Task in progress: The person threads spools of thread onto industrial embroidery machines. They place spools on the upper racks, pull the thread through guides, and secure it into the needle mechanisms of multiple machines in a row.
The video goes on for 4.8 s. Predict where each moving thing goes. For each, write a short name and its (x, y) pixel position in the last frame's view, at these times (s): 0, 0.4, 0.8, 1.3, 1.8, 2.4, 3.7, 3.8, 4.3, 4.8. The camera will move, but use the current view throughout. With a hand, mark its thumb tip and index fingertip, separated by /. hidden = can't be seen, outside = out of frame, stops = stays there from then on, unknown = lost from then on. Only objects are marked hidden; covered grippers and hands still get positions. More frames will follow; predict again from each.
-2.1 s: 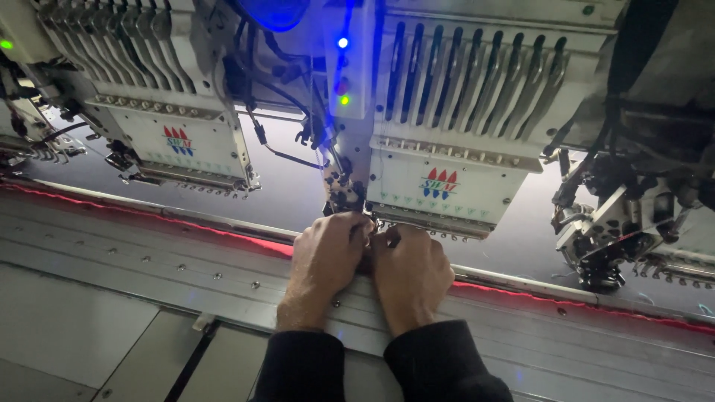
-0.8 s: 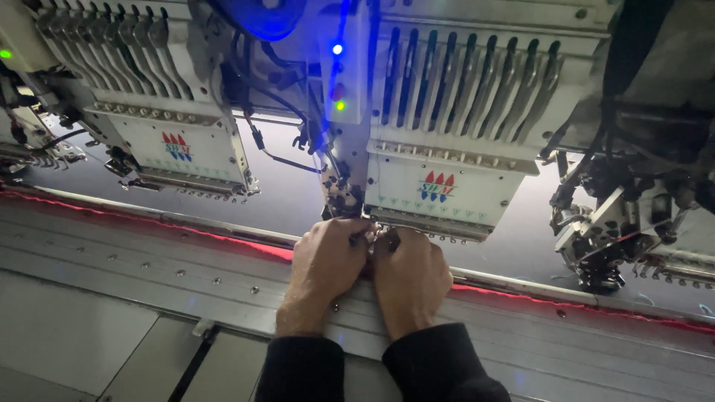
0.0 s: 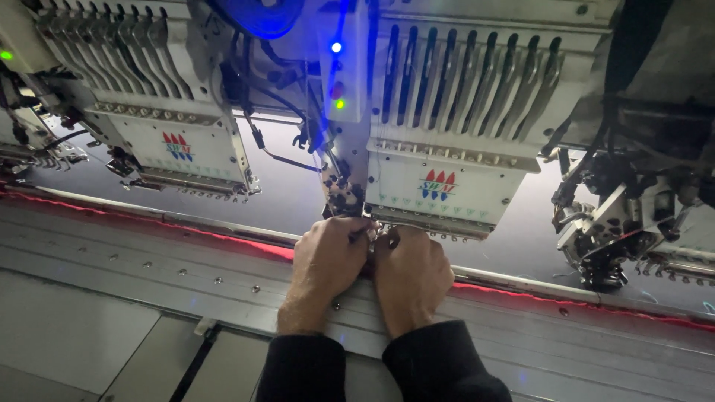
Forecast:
thin embroidery thread: (372, 231) (374, 230) (377, 233) (365, 244) (362, 253) (363, 246) (359, 249) (359, 249) (362, 235) (373, 241)
left hand: (368, 231)/(373, 222) (365, 234)/(372, 225) (370, 231)/(372, 224) (340, 222)/(353, 208) (339, 241)/(343, 248) (349, 226)/(349, 243) (346, 234)/(344, 249) (348, 234)/(344, 248) (349, 232)/(347, 251) (377, 219)/(393, 219)
right hand: (390, 228)/(386, 243) (386, 226)/(385, 243) (381, 244)/(387, 229) (376, 247)/(381, 226) (354, 256)/(376, 223) (370, 261)/(375, 236) (376, 249)/(378, 227) (374, 251)/(378, 226) (372, 226)/(359, 249) (370, 250)/(367, 229)

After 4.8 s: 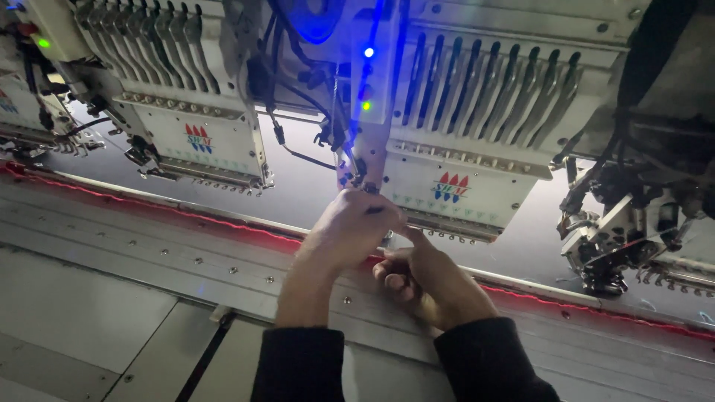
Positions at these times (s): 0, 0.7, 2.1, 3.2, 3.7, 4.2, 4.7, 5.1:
left hand: (397, 218)/(411, 219) (401, 210)/(408, 203) (40, 110)/(35, 93) (30, 98)/(31, 95) (116, 173)/(146, 177) (123, 186)/(124, 186) (158, 211)/(131, 290) unknown
right hand: (386, 248)/(382, 228) (394, 238)/(384, 247) (100, 247)/(111, 229) (117, 261)/(125, 231) (134, 261)/(150, 230) (135, 251)/(158, 214) (191, 256)/(203, 280) unknown

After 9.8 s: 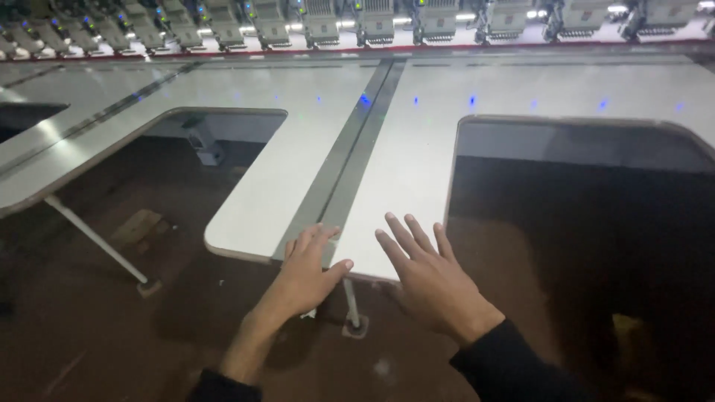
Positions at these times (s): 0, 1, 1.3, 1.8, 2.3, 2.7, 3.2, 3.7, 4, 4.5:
left hand: (350, 260)/(339, 232) (312, 254)/(336, 267) (311, 255)/(337, 270) (308, 257)/(336, 271) (311, 259)/(336, 272) (306, 256)/(334, 271) (304, 256)/(325, 270) (364, 250)/(342, 234) (453, 246)/(456, 240) (580, 173)/(581, 148)
right hand: (377, 284)/(380, 233) (390, 318)/(393, 260) (383, 319)/(385, 259) (381, 314)/(382, 256) (380, 316)/(380, 258) (372, 317)/(371, 256) (374, 318)/(374, 258) (385, 319)/(385, 259) (471, 294)/(478, 234) (676, 249)/outside

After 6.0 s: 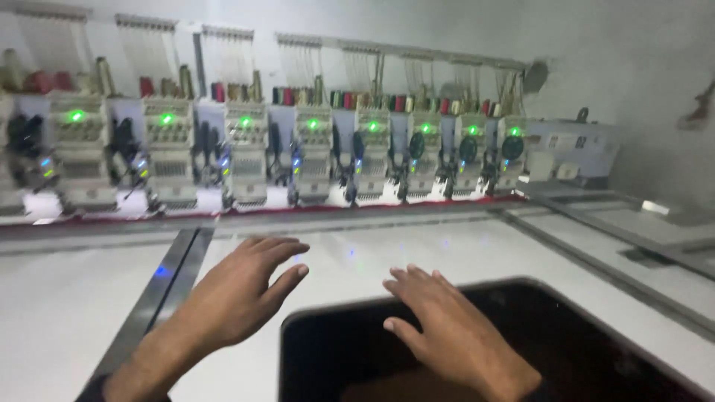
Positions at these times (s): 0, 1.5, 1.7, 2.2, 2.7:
left hand: (306, 265)/(307, 243) (368, 196)/(365, 195) (364, 184)/(362, 188) (364, 210)/(366, 212) (361, 193)/(363, 201)
right hand: (389, 318)/(387, 277) (374, 204)/(371, 199) (376, 195)/(374, 196) (373, 192)/(368, 193) (366, 196)/(358, 192)

